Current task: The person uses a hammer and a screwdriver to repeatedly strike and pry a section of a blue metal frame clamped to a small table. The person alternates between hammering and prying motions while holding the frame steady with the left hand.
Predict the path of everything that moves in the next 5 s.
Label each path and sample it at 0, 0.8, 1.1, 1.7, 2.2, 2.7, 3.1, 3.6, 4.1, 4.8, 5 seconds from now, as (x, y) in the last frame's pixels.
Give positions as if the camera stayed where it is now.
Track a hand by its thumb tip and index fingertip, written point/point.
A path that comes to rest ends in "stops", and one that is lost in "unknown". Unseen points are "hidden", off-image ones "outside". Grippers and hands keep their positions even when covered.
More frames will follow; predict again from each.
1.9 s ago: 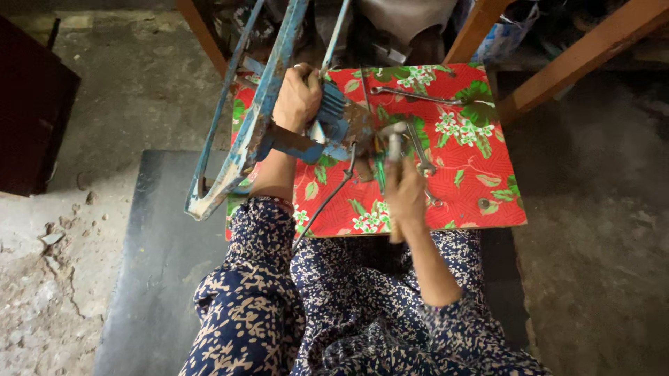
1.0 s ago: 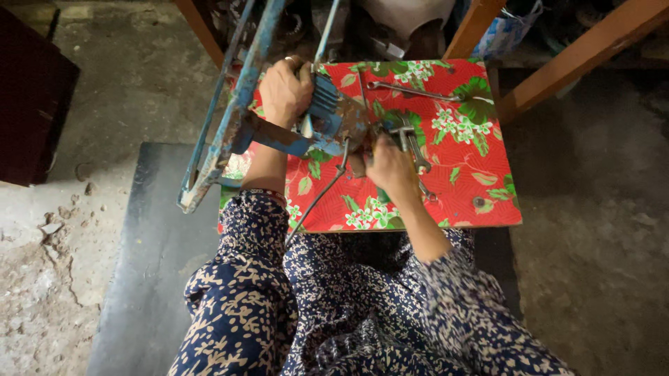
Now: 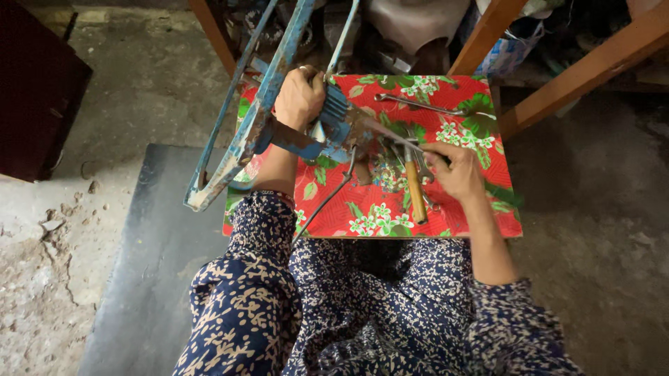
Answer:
long green-handled screwdriver: (444, 160) (464, 155) (430, 157) (466, 155) (453, 165) (467, 137) (437, 165) (449, 166) (463, 172) (446, 180) (459, 174)
right hand: (427, 155)/(422, 148) (429, 154)/(415, 148) (398, 165)/(384, 157) (425, 148)/(420, 146) (390, 155)/(380, 152) (387, 151)/(371, 145) (365, 165)/(355, 153) (379, 162)/(365, 147) (389, 160)/(375, 147) (386, 163)/(366, 150) (386, 164)/(367, 150)

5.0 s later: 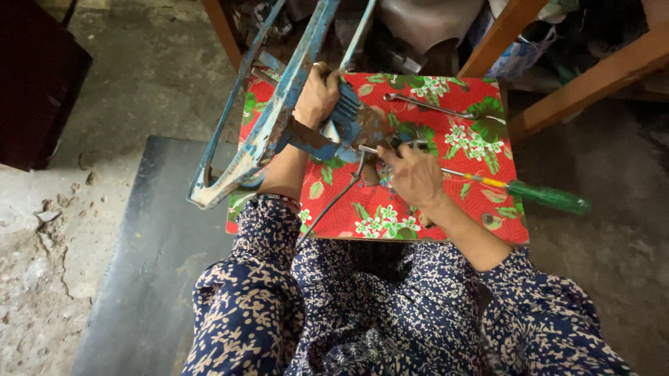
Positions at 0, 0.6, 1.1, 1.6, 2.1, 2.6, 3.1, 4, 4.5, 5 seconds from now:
long green-handled screwdriver: (470, 178) (462, 176) (466, 175) (466, 161) stops
right hand: (394, 166)/(376, 151) (393, 158)/(377, 141) (428, 128)/(423, 112) (365, 169)/(380, 164) (375, 164)/(380, 161) (340, 200)/(347, 203) (382, 169)/(387, 175) (369, 149)/(366, 132) (367, 132)/(374, 112) (349, 122)/(371, 99)

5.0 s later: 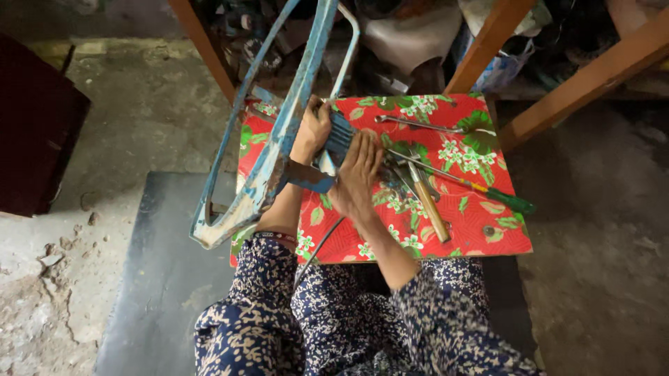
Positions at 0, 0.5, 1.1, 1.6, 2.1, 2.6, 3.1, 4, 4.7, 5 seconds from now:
left hand: (325, 104)/(323, 104) (323, 106)/(321, 106) (325, 104)/(319, 100) (326, 103)/(321, 101) (326, 103)/(322, 104) (324, 102)/(321, 102) (324, 102)/(318, 98) (325, 99)/(317, 93) (324, 98)/(315, 92) (323, 102)/(319, 100)
right hand: (340, 151)/(360, 128) (333, 174)/(362, 140) (345, 176)/(364, 137) (361, 154)/(363, 130) (363, 142)/(360, 135) (355, 121)/(359, 119) (359, 115)/(356, 124) (359, 116)/(361, 115) (355, 110)/(356, 117) (351, 94)/(355, 119)

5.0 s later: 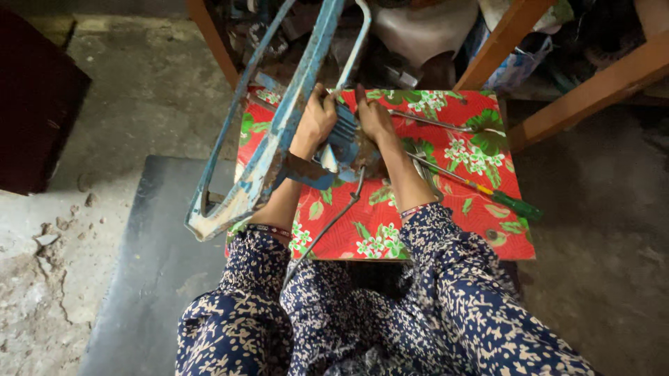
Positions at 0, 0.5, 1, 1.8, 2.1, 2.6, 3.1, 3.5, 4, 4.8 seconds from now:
right hand: (359, 87)/(362, 113) (363, 104)/(363, 109) (356, 123)/(363, 120) (373, 128)/(370, 121) (355, 98)/(354, 107) (348, 125)/(365, 113) (361, 108)/(367, 131) (361, 112)/(369, 98) (408, 113)/(385, 94) (398, 99)/(371, 86)

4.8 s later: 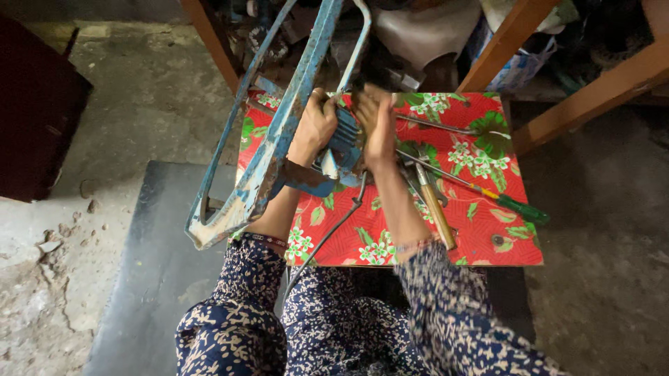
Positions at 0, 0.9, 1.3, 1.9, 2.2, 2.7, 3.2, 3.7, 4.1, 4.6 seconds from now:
left hand: (330, 98)/(325, 94) (328, 98)/(322, 90) (328, 100)/(323, 96) (327, 100)/(322, 95) (337, 106)/(321, 92) (356, 142)/(335, 104) (350, 135)/(334, 100) (331, 99)/(330, 102) stops
right hand: (394, 102)/(367, 89) (410, 86)/(369, 86) (409, 111)/(382, 102) (376, 130)/(382, 112) (397, 113)/(389, 108) (414, 111)/(389, 99) (364, 136)/(362, 115) (340, 175)/(360, 140) (319, 193)/(361, 130) (327, 196)/(361, 127)

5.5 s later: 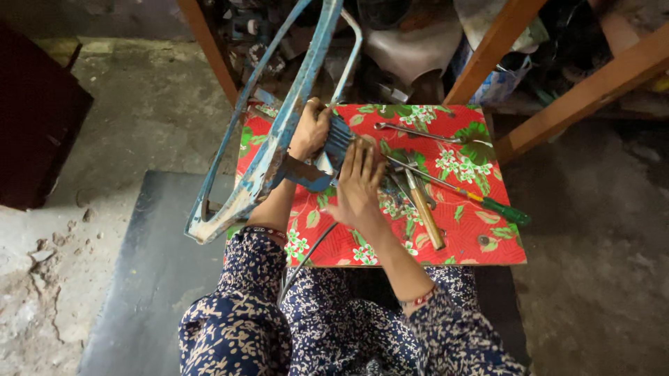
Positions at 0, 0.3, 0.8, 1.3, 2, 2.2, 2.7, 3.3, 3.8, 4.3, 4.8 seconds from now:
small brown piece of sandpaper: hidden hidden hidden hidden hidden hidden hidden (383, 176) (357, 148) (368, 146) (362, 141)
right hand: (321, 207)/(356, 146) (328, 197)/(356, 131) (330, 199)/(367, 141) (341, 181)/(369, 140) (349, 184)/(372, 147) (332, 178)/(363, 142) (370, 133)/(365, 143) (386, 171)/(387, 173) (358, 153)/(365, 142) (358, 151)/(366, 144) (354, 139)/(360, 143)

